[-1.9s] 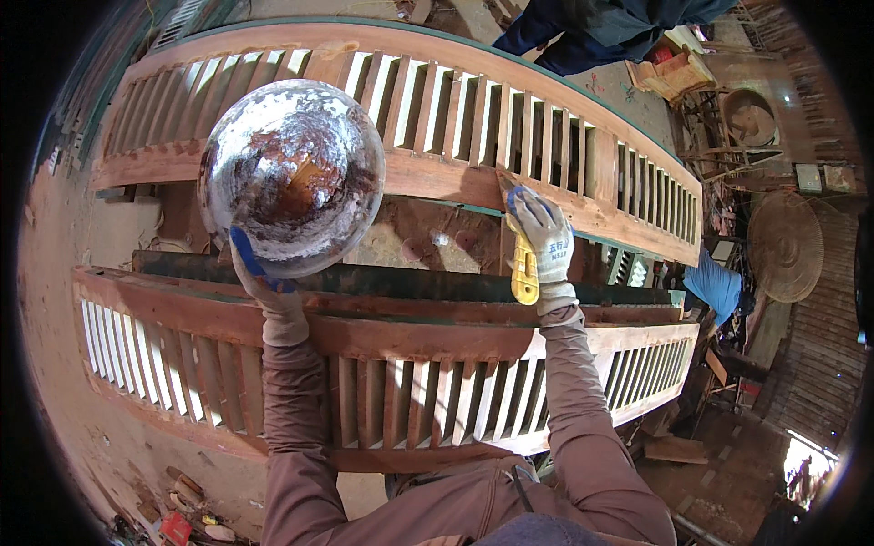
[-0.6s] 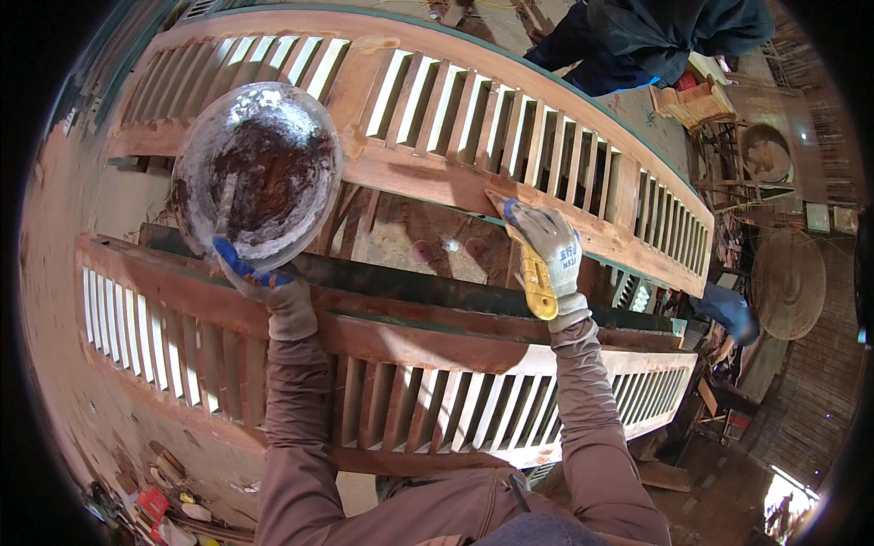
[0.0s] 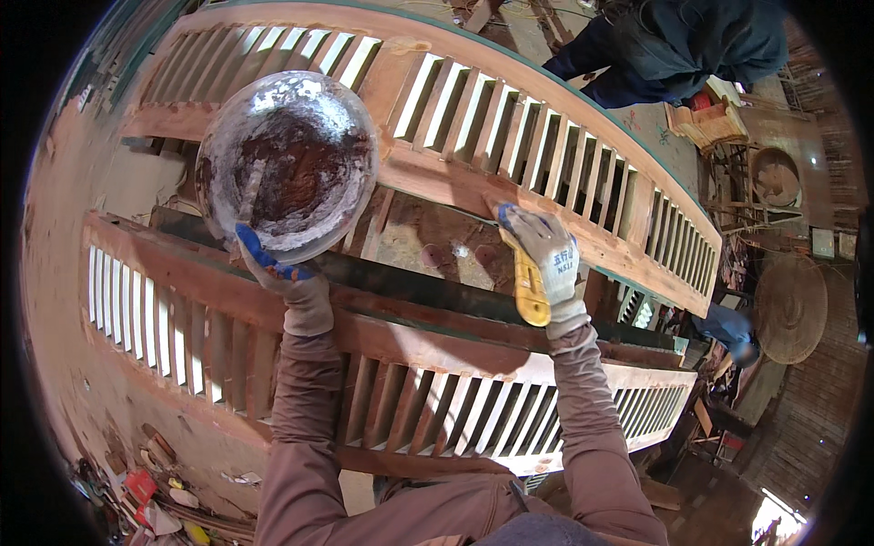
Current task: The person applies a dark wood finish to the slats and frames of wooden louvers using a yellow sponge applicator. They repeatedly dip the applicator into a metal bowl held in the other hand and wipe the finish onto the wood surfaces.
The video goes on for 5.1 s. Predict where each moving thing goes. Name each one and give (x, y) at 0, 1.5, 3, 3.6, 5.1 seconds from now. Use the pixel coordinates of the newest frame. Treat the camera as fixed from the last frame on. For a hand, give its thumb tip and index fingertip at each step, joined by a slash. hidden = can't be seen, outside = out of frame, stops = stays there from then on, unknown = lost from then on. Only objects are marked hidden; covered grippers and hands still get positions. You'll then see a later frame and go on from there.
metal bowl of brown filler: hidden hidden (292, 160) (283, 153) (489, 348)
yellow-handled putty knife: (523, 265) (460, 231) (447, 212) (598, 399) (617, 319)
right hand: (511, 240)/(510, 213) (450, 205)/(447, 181) (437, 195)/(436, 169) (598, 384)/(611, 363) (622, 302)/(627, 282)

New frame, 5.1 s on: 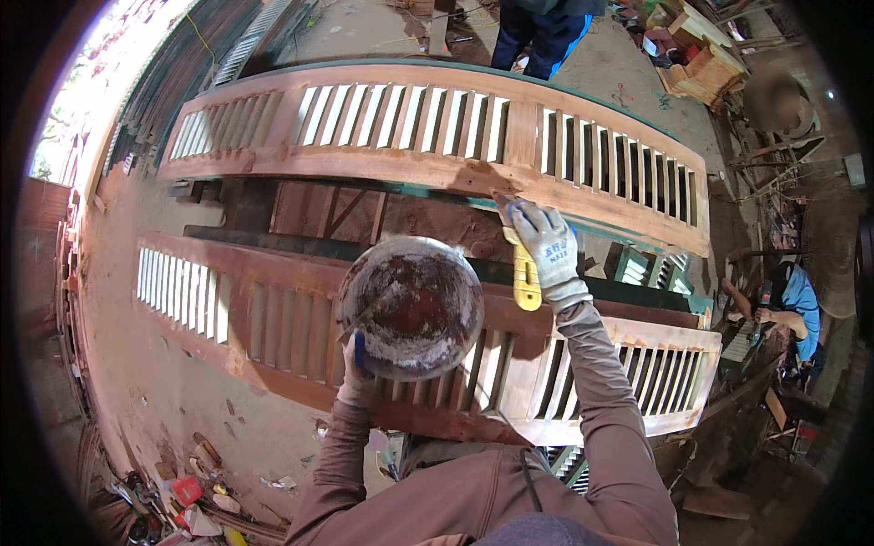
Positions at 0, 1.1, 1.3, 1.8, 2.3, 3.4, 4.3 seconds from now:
metal bowl of brown filler: (411, 308) (425, 336) (423, 328) (418, 308) (589, 335) (409, 316) (378, 316)
yellow-handled putty knife: (520, 254) (497, 226) (510, 212) (569, 306) (586, 346) (508, 228) (622, 284)
left hand: (363, 346)/(353, 322) (383, 376)/(376, 353) (382, 366)/(376, 343) (375, 349)/(372, 326) (558, 376)/(536, 324) (414, 373)/(372, 366) (389, 371)/(344, 359)
right hand: (522, 234)/(516, 209) (498, 208)/(490, 186) (502, 197)/(495, 177) (538, 297)/(541, 269) (583, 364)/(588, 336) (508, 212)/(498, 190) (615, 267)/(621, 248)

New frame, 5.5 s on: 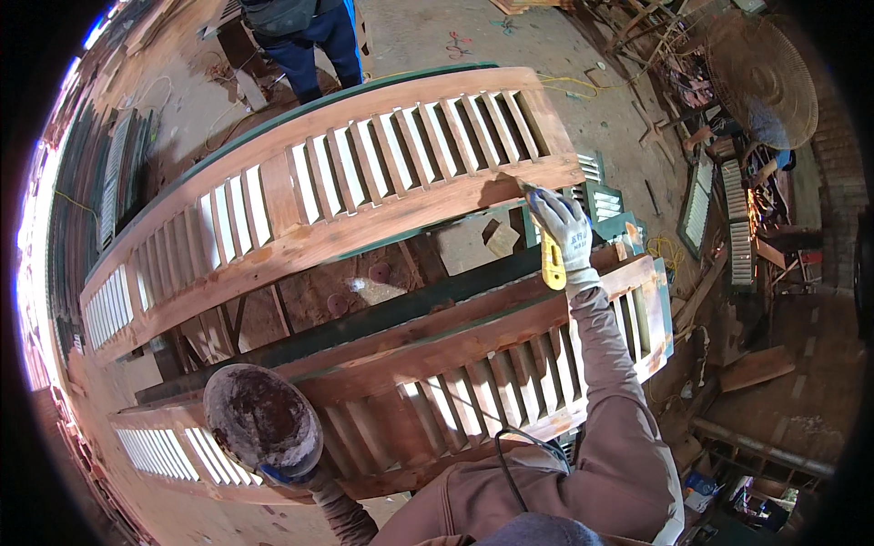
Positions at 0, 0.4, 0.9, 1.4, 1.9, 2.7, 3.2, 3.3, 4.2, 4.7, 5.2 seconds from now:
metal bowl of brown filler: (264, 420) (257, 426) (256, 427) (252, 427) (255, 425) (263, 426) (262, 425) (261, 424) (258, 414) (276, 385) (279, 366)
yellow-handled putty knife: (546, 240) (525, 237) (549, 234) (555, 225) (554, 213) (520, 231) (493, 243) (485, 235) (596, 190) (613, 227) (656, 411)
left hand: (278, 458)/(253, 463) (272, 460)/(249, 464) (271, 456)/(250, 459) (270, 458)/(249, 461) (270, 458)/(252, 460) (278, 463)/(261, 463) (277, 460)/(261, 458) (276, 458)/(260, 456) (275, 445)/(261, 442) (279, 434)/(275, 419) (298, 410)/(283, 399)
right hand: (538, 218)/(534, 196) (518, 217)/(508, 197) (537, 214)/(527, 195) (551, 207)/(547, 189) (550, 201)/(542, 180) (507, 213)/(492, 193) (484, 223)/(471, 200) (478, 220)/(464, 198) (591, 185)/(590, 157) (596, 230)/(600, 212) (658, 406)/(667, 381)

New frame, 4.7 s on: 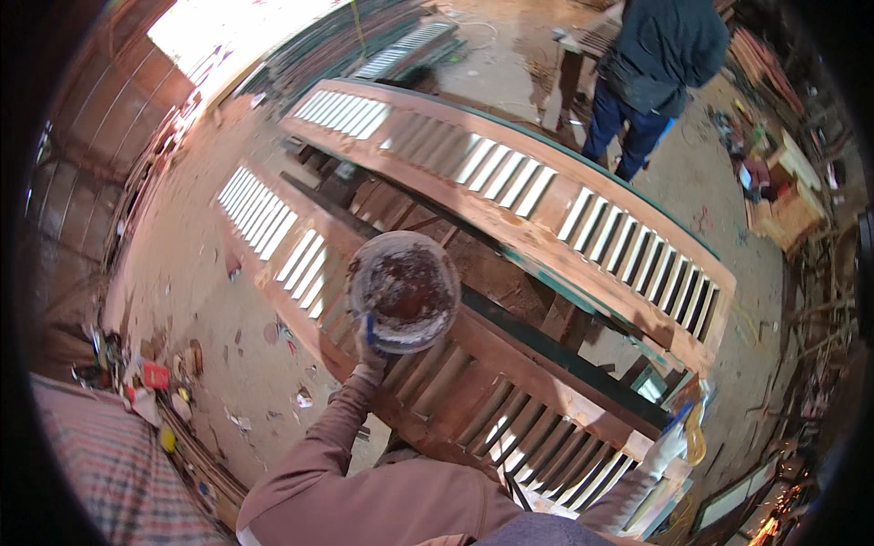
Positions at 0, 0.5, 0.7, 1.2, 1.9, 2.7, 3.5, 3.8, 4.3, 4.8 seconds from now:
metal bowl of brown filler: (403, 291) (426, 284) (418, 271) (473, 366) (627, 449) (558, 431) (660, 527) (748, 496) (810, 420) (817, 350)
yellow-handled putty knife: (695, 423) outside outside outside outside hidden (775, 529) hidden (823, 421) (814, 352)
left hand: (363, 316)/(371, 306) (399, 319)/(396, 303) (400, 313)/(399, 295) (460, 388)/(464, 351) (602, 469)/(608, 437) (532, 460)/(522, 436) outside/(641, 545) (736, 521)/(745, 500) (806, 426)/(802, 410) (814, 361)/(805, 353)
right hand: (685, 415)/(696, 408) outside outside outside outside unknown

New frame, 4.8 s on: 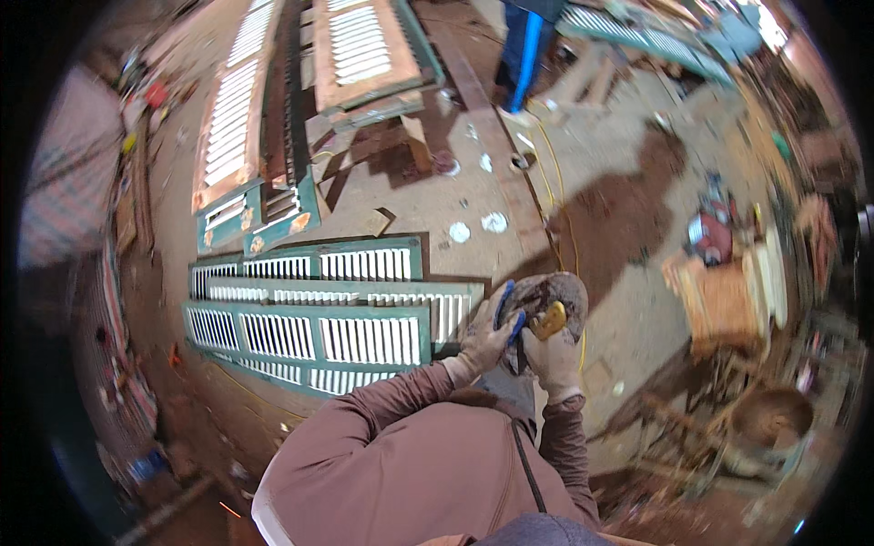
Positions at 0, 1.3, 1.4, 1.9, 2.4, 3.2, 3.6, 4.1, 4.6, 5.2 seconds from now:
metal bowl of brown filler: (544, 311) (353, 200) (363, 215) (378, 200) (385, 197) (377, 197) (372, 185) (355, 144) (352, 161) (352, 165)
yellow-handled putty knife: (546, 324) (359, 63) (354, 74) (367, 77) (348, 83) (338, 86) (373, 53) (357, 122) (426, 55) (429, 74)
left hand: (519, 315)/(507, 283) (357, 225)/(349, 237) (373, 244)/(366, 254) (392, 224)/(385, 234) (402, 217)/(396, 232) (393, 219)/(385, 230) (394, 202)/(380, 218) (367, 171)/(356, 181) (371, 176)/(351, 201) (370, 185)/(348, 204)
right hand: (525, 331)/(536, 319) (351, 78)/(336, 81) (346, 82)/(327, 86) (357, 84)/(345, 96) (339, 90)/(330, 102) (331, 92)/(320, 103) (365, 68)/(349, 73) (364, 113)/(357, 114) (414, 63)/(398, 61) (418, 77)/(402, 80)

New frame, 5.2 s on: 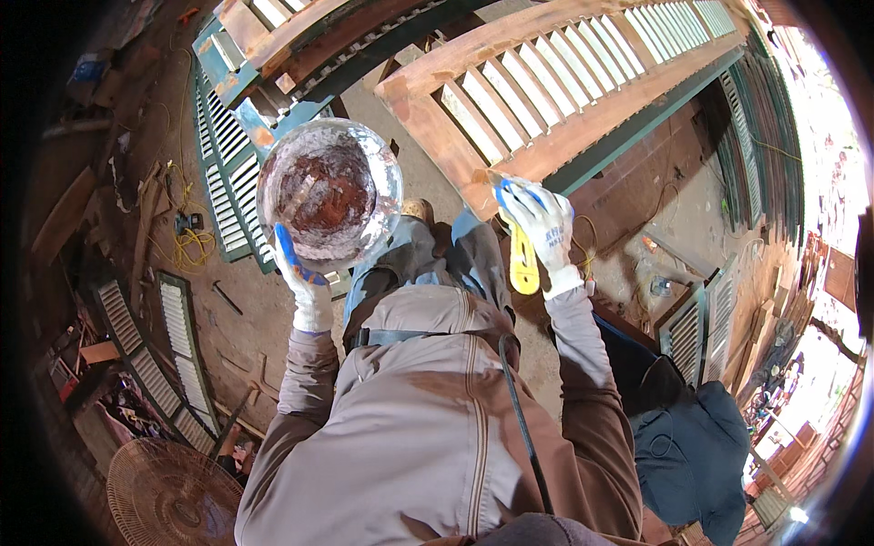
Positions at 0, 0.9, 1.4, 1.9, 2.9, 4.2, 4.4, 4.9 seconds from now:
metal bowl of brown filler: (329, 194) (323, 189) (335, 145) (409, 104) (457, 73) (456, 74) stops
yellow-handled putty knife: (516, 235) (507, 265) (576, 221) (591, 163) (614, 145) (611, 140) (615, 147) (621, 130)
left hand: (289, 258)/(278, 222) (279, 245)/(271, 216) (298, 216)/(275, 174) (378, 177)/(334, 138) (420, 114)/(402, 96) (418, 111)/(399, 98) (419, 113)/(399, 97) (414, 118)/(390, 102)
right hand: (511, 218)/(498, 196) (504, 239)/(490, 220) (567, 201)/(570, 180) (594, 144)/(587, 130) (611, 131)/(603, 114) (611, 126)/(604, 109) (611, 135)/(605, 117) (619, 124)/(617, 102)

